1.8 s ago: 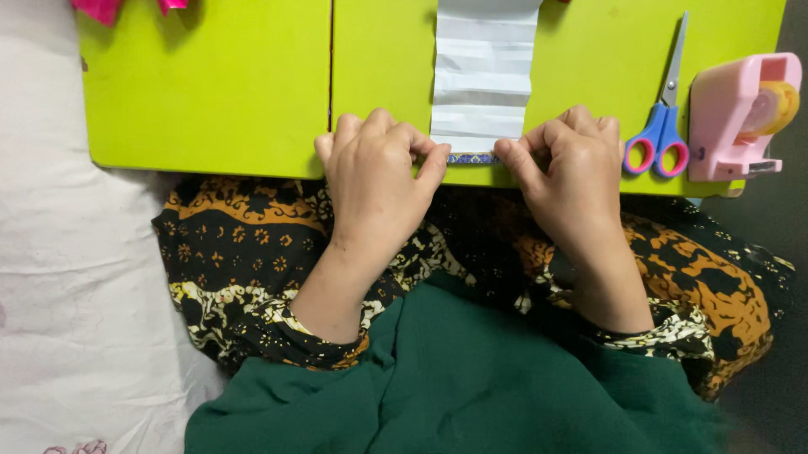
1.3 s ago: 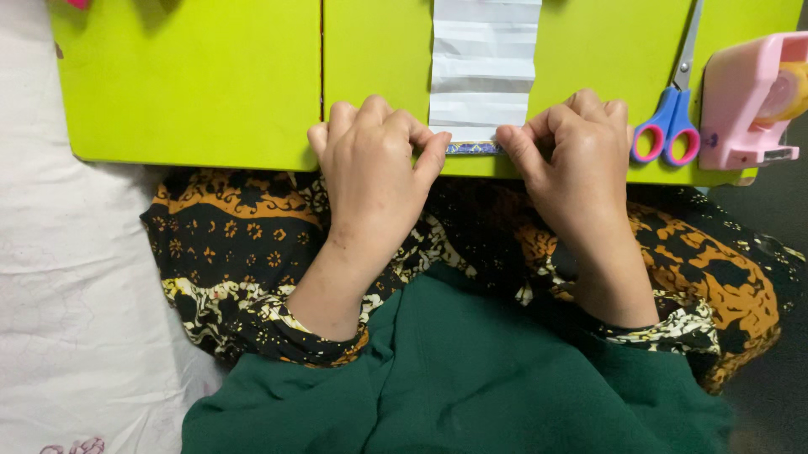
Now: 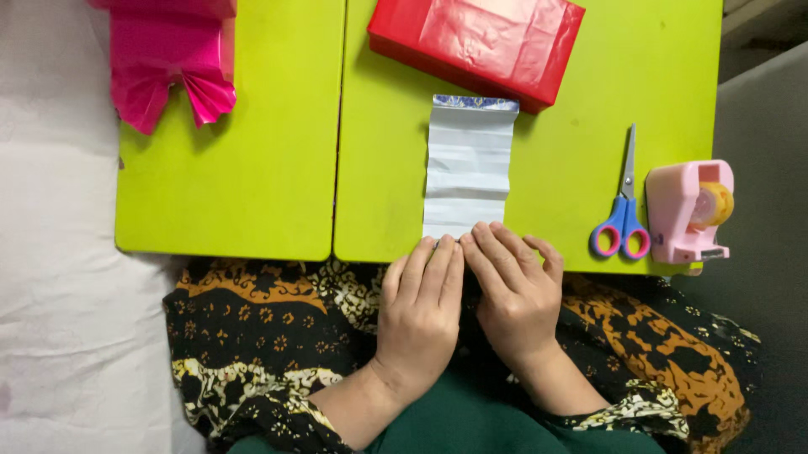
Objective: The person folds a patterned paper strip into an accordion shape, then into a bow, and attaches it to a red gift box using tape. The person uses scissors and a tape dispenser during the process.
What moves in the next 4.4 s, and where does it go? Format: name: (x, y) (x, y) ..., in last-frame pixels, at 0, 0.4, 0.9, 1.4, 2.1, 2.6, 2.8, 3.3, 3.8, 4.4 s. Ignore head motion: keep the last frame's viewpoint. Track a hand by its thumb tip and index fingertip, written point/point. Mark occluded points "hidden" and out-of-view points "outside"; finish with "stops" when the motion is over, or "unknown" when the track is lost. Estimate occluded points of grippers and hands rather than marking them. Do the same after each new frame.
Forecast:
patterned paper strip with white back: (468, 170) (468, 166) (460, 180) (506, 216) (546, 287) (555, 249) (545, 229) (522, 204) (500, 203) (486, 200)
left hand: (453, 284)/(454, 243) (449, 279)/(447, 236) (452, 293)/(452, 249) (446, 296)/(417, 252) (505, 301)/(502, 279) (513, 294)/(513, 289) (500, 318)/(521, 312) (461, 271)/(468, 260) (462, 275)/(477, 266) (464, 274)/(459, 271)
right hand: (482, 259)/(468, 236) (500, 266)/(467, 236) (504, 269)/(499, 247) (488, 299)/(485, 279) (526, 359)/(533, 371) (538, 330)/(565, 322) (535, 331)/(585, 322) (516, 270)/(525, 263) (510, 273)/(512, 262) (503, 265)/(504, 262)

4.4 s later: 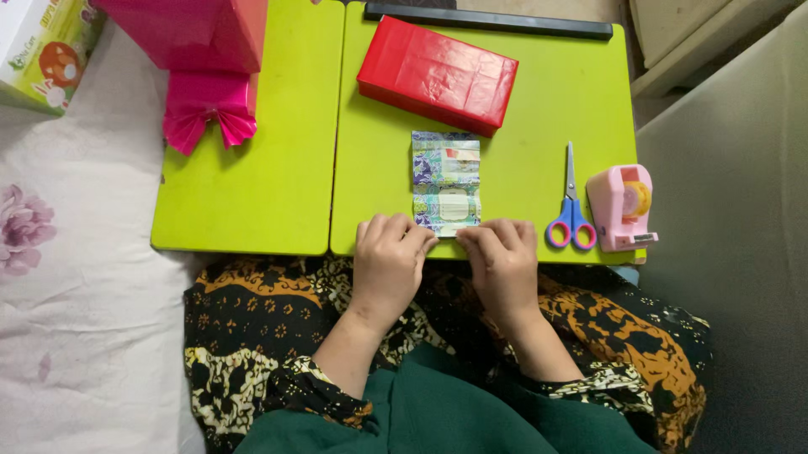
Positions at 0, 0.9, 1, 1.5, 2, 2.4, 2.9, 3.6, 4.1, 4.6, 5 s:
left hand: (434, 243)/(429, 240) (433, 229)/(416, 237) (433, 230)/(416, 238) (433, 231)/(418, 236) (452, 258)/(450, 224) (459, 275)/(461, 231) (463, 270)/(461, 231) (462, 270)/(461, 232) (467, 278)/(447, 233) (459, 270)/(436, 236) (461, 282)/(435, 238)
right hand: (465, 237)/(464, 233) (475, 231)/(491, 234) (474, 233)/(490, 234) (472, 233)/(490, 236) (473, 231)/(490, 235) (476, 230)/(488, 233) (476, 229)/(490, 234) (494, 233)/(475, 206) (475, 224)/(473, 208) (463, 234)/(492, 219) (486, 237)/(501, 222)

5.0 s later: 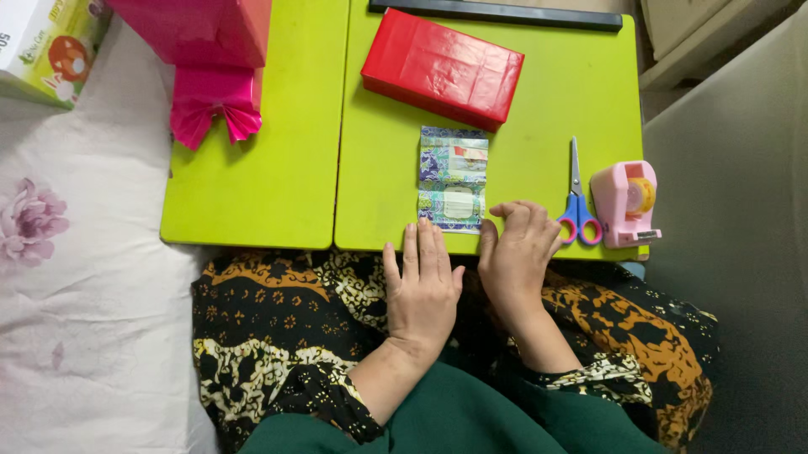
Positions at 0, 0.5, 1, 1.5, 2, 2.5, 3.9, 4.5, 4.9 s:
patterned paper strip with white back: (452, 179) (466, 196) (445, 220) (429, 188) (448, 189) (446, 188) (448, 181) (444, 182) (440, 188)
left hand: (460, 269)/(433, 224) (434, 266)/(425, 230) (414, 245)/(424, 251) (445, 244)/(450, 222) (424, 243)/(422, 238) (419, 235)/(410, 234) (422, 226)/(406, 230) (432, 254)/(430, 225) (436, 272)/(412, 235)
right hand: (485, 223)/(499, 208) (462, 261)/(456, 237) (446, 290)/(447, 277) (472, 255)/(477, 230) (460, 243)/(465, 239) (468, 238)/(477, 237) (463, 227)/(480, 228) (448, 253)/(446, 225) (469, 260)/(454, 233)

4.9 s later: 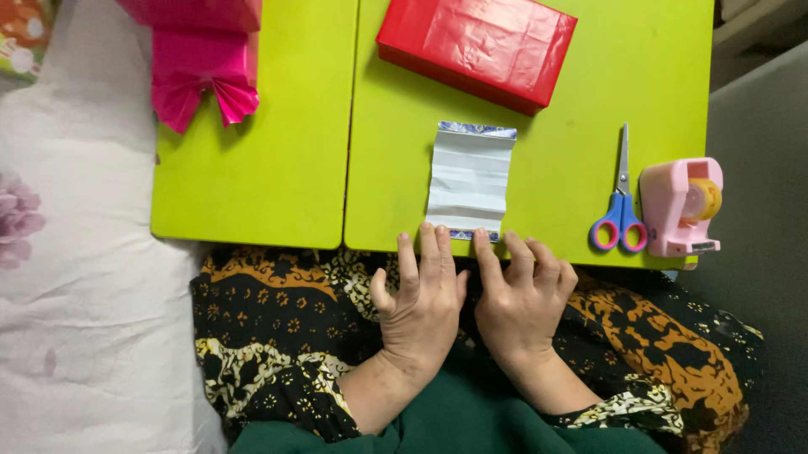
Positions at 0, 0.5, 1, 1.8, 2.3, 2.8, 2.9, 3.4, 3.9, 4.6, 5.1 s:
patterned paper strip with white back: (470, 180) (473, 193) (468, 252) (470, 209) (453, 208) (453, 208) (458, 208) (464, 207) stops
left hand: (457, 271)/(435, 231) (454, 279)/(441, 239) (451, 291)/(444, 281) (458, 272)/(457, 263) (442, 265)/(442, 258) (422, 268)/(432, 259) (423, 269)/(431, 260) (430, 260)/(426, 257) (432, 248)/(421, 250) (434, 245)/(418, 252) (441, 254)/(450, 242)
right hand: (495, 263)/(481, 233) (472, 279)/(493, 248) (466, 314)/(472, 316) (478, 266)/(477, 255) (481, 258)/(480, 252) (484, 260)/(486, 256) (466, 270)/(461, 261) (483, 261)/(488, 256) (487, 253)/(501, 254) stops

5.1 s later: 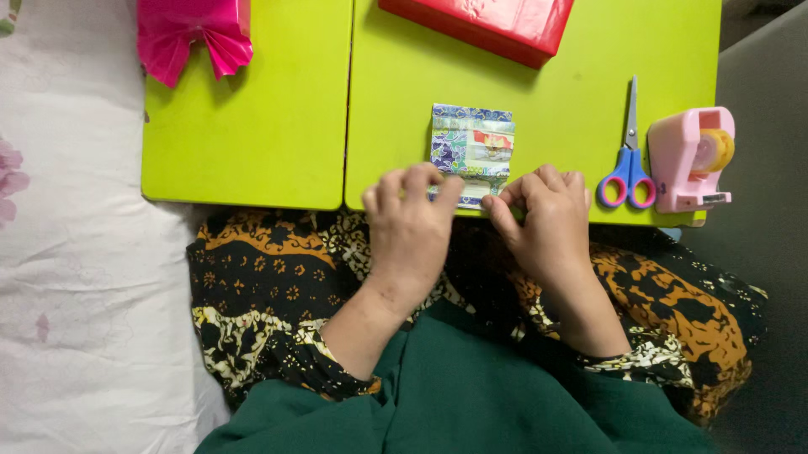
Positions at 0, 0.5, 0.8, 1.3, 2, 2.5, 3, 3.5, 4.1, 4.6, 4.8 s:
patterned paper strip with white back: (471, 155) (467, 159) (465, 158) (464, 161) (477, 204) (497, 280) (499, 224) (491, 165) (498, 158) stops
left hand: (444, 202)/(452, 189) (465, 245)/(463, 201) (465, 245)/(459, 201) (464, 236)/(449, 201) (456, 264)/(434, 244) (457, 294)/(456, 288) (470, 251)/(496, 235) (453, 222)/(466, 207) (460, 202)/(449, 202) (462, 192)/(441, 201) (462, 191)/(442, 200)
right hand: (487, 203)/(509, 207) (495, 201)/(504, 201) (490, 199)/(506, 203) (501, 235)/(490, 209) (478, 257)/(486, 261) (485, 294)/(471, 280) (534, 238)/(542, 237) (498, 223)/(486, 210) (507, 209)/(515, 203) (507, 197)/(523, 201) (505, 197)/(526, 205)

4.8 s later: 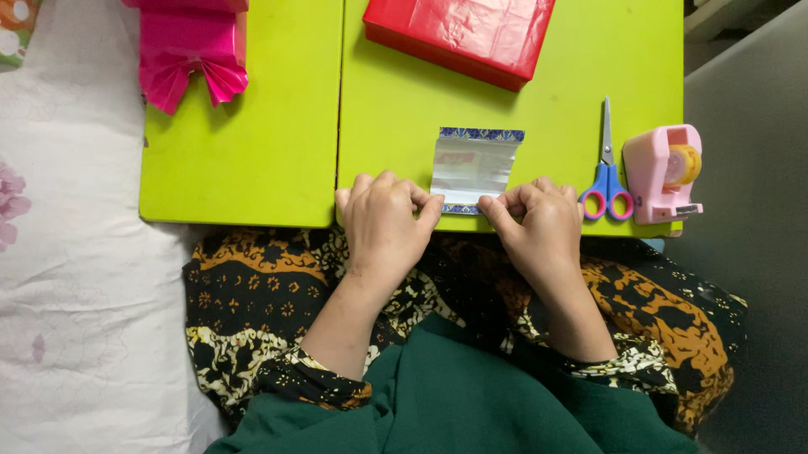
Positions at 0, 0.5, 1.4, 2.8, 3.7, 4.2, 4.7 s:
patterned paper strip with white back: (475, 170) (474, 174) (475, 172) (474, 172) (490, 202) (467, 222) (468, 294)
left hand: (441, 199)/(423, 208) (439, 199)/(421, 206) (439, 197)/(423, 205) (470, 248)/(459, 207) (441, 245)/(435, 237) (445, 246)/(441, 247) (458, 270)/(465, 244)
right hand: (483, 204)/(504, 212) (480, 202)/(502, 212) (480, 204)/(499, 210) (480, 235)/(471, 206) (486, 247)/(492, 241) (454, 280)/(450, 267) (486, 261)/(491, 253)

